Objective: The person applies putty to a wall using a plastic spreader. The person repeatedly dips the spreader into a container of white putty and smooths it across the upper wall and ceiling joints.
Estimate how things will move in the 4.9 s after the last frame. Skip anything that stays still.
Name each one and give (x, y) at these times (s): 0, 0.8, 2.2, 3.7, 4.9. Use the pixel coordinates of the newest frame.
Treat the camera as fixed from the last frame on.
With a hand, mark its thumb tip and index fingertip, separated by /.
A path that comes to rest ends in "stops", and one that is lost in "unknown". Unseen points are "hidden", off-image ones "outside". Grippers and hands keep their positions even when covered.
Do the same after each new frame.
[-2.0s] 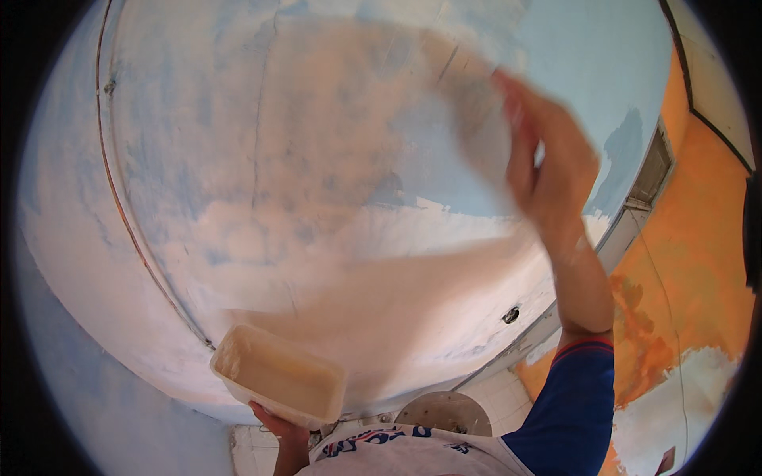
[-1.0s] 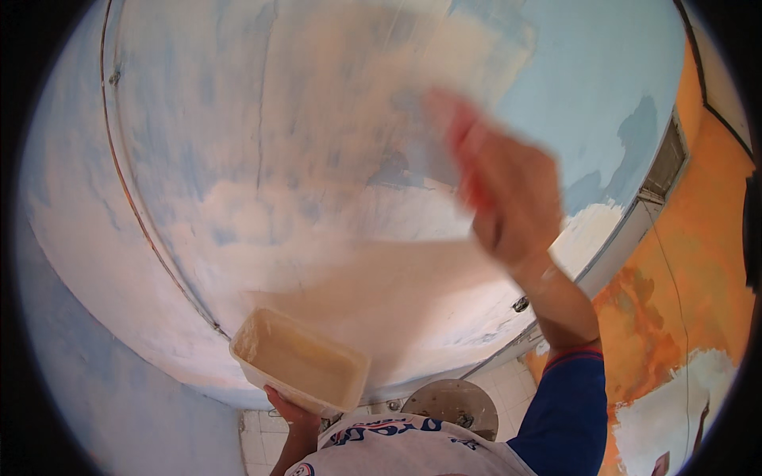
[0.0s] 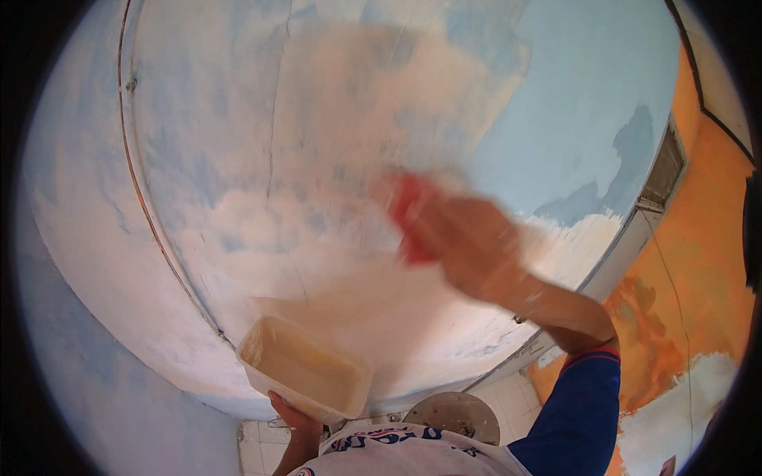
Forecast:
red plastic putty spreader: (411, 214) outside (353, 58) outside (428, 265)
rectangular plastic putty tub: (305, 369) (308, 365) (297, 368) (291, 363) (306, 374)
right hand: (436, 220)/(420, 197) (444, 21)/outside (384, 75)/(376, 52) (559, 21)/(552, 9) (447, 271)/(441, 258)

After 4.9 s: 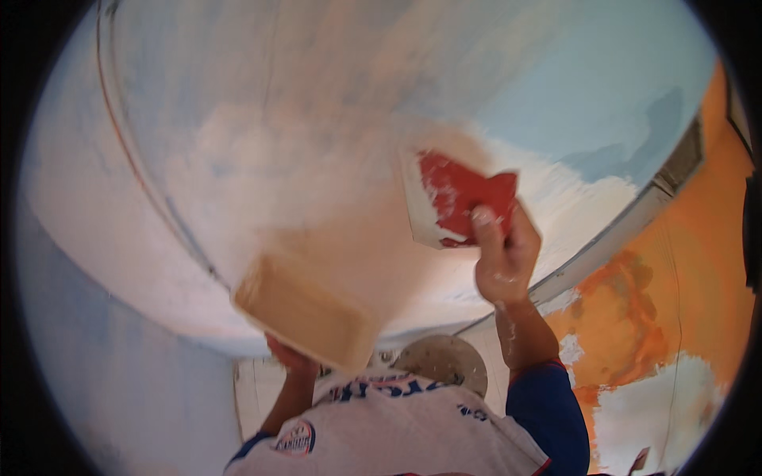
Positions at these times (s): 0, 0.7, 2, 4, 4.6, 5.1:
red plastic putty spreader: (456, 200) (297, 341) (288, 321) (289, 311) (359, 257) (527, 166)
rectangular plastic putty tub: (304, 313) (264, 333) (251, 375) (277, 349) (295, 319) (286, 305)
left hand: (269, 333)/(280, 301) (246, 387)/(239, 344) (236, 394)/(226, 358) (244, 372)/(251, 351) (255, 342)/(282, 314) (263, 322)/(295, 298)
right hand: (478, 210)/(471, 194) (331, 346)/(306, 336) (322, 312)/(300, 288) (289, 286)/(275, 280) (393, 262)/(380, 227) (556, 196)/(568, 178)

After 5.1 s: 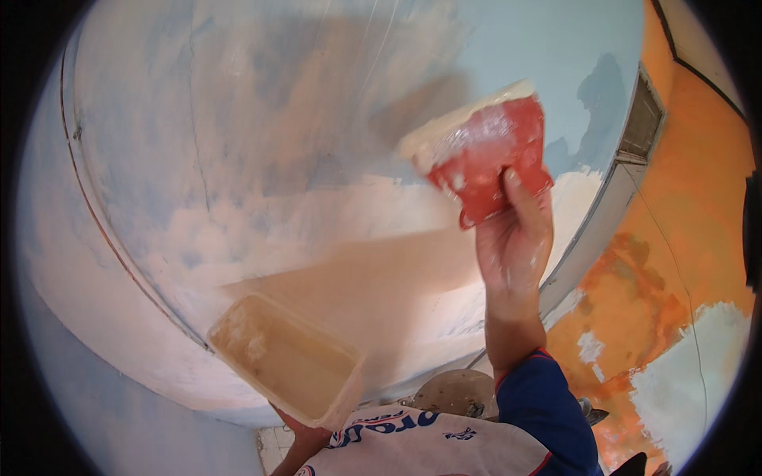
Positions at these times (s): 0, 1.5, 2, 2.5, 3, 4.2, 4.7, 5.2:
red plastic putty spreader: (482, 152) outside outside (508, 37) (412, 186) (448, 128) (454, 170) (432, 180)
rectangular plastic putty tub: (286, 361) (277, 340) (276, 342) (276, 349) hidden (279, 351) (280, 339) (282, 342)
left hand: (265, 381)/(294, 352) (278, 374)/(284, 357) (263, 385)/(273, 360) (256, 393)/(266, 363) unknown
right hand: (518, 170)/(525, 151) outside outside (517, 44)/(505, 20) (433, 193)/(415, 163) (456, 154)/(442, 115) (479, 190)/(453, 155) (450, 216)/(435, 171)

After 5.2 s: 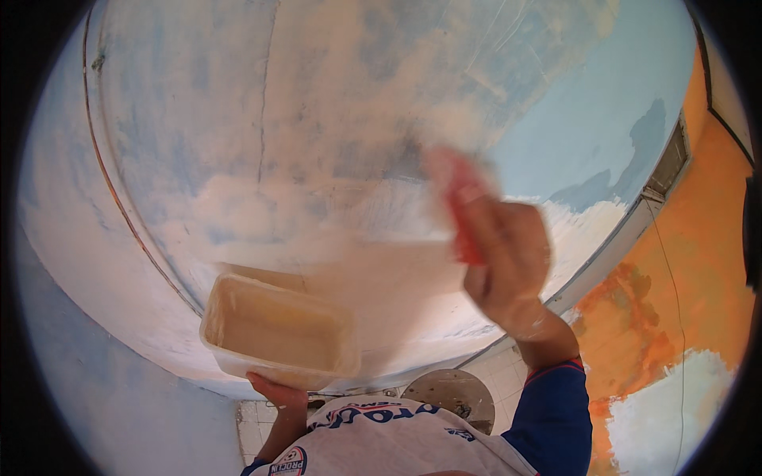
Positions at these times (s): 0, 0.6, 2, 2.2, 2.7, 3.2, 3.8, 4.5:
red plastic putty spreader: (462, 200) (449, 183) (449, 220) (433, 220) (403, 258) (463, 228) (548, 97) (480, 190)
rectangular plastic putty tub: (280, 330) (275, 330) (266, 335) (271, 330) (270, 334) (272, 345) (298, 337) (308, 327)
left hand: (242, 368)/(253, 342) (237, 368)/(252, 341) (233, 371)/(245, 346) (235, 369)/(247, 345) (235, 371)/(249, 346) (240, 375)/(253, 346) (263, 369)/(280, 339) (274, 366)/(285, 337)
right hand: (474, 240)/(467, 193) (465, 222)/(443, 192) (456, 250)/(447, 218) (445, 245)/(429, 219) (428, 274)/(405, 255) (489, 235)/(483, 221) (554, 137)/(555, 102) (504, 188)/(494, 162)

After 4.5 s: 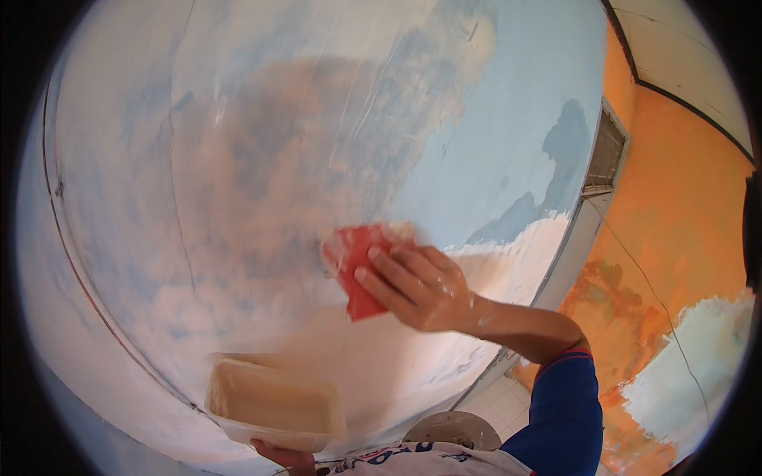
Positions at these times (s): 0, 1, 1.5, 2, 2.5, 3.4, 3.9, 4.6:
red plastic putty spreader: (369, 264) (391, 9) outside (344, 30) (253, 311) outside (343, 186) (504, 30)
rectangular plastic putty tub: (274, 405) (277, 414) (275, 418) (259, 422) (263, 417) (261, 409) (256, 413) (281, 413)
left hand: (251, 444)/(256, 416) (254, 454)/(255, 428) (247, 457)/(253, 430) (238, 459)/(242, 430) (237, 455)/(240, 426) (231, 444)/(239, 416) (229, 445)/(237, 418) (244, 442)/(254, 418)
right hand: (395, 254)/(374, 237) (405, 49)/(400, 23) outside (346, 60)/(330, 31) (283, 314)/(252, 307) outside (404, 186)/(382, 171) (505, 46)/(495, 26)

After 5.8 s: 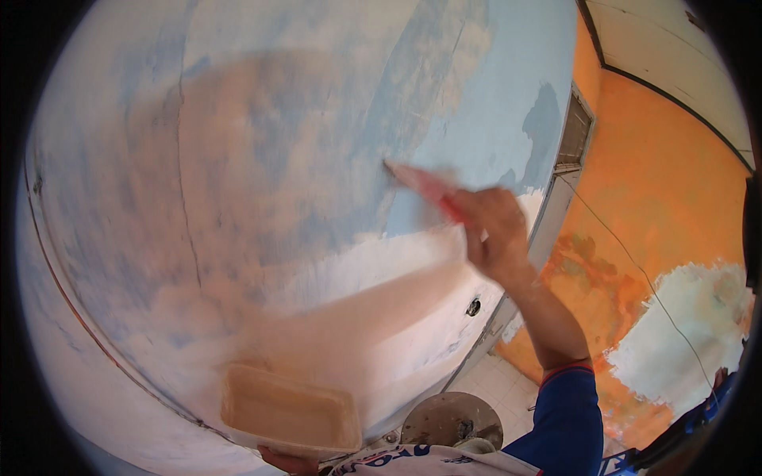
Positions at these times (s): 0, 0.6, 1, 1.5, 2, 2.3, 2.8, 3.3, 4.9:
red plastic putty spreader: (431, 190) (415, 264) (470, 109) (523, 61) (371, 241) outside outside (281, 291) outside
rectangular plastic putty tub: (290, 411) (291, 410) (292, 411) (292, 416) (285, 419) (280, 412) (267, 413) (261, 418) outside
left hand: (287, 442)/(264, 434) (274, 437)/(264, 423) (264, 449)/(262, 422) (266, 447)/(265, 429) (265, 450)/(263, 430) (263, 448)/(262, 431) (250, 450)/(253, 431) (247, 460)/(243, 436) outside/(249, 459)
right hand: (474, 200)/(459, 178) (447, 269)/(434, 250) (485, 157)/(482, 125) (525, 90)/(531, 75) (407, 237)/(388, 217) outside (436, 21)/(435, 16) (335, 278)/(292, 266) (300, 466)/(270, 462)

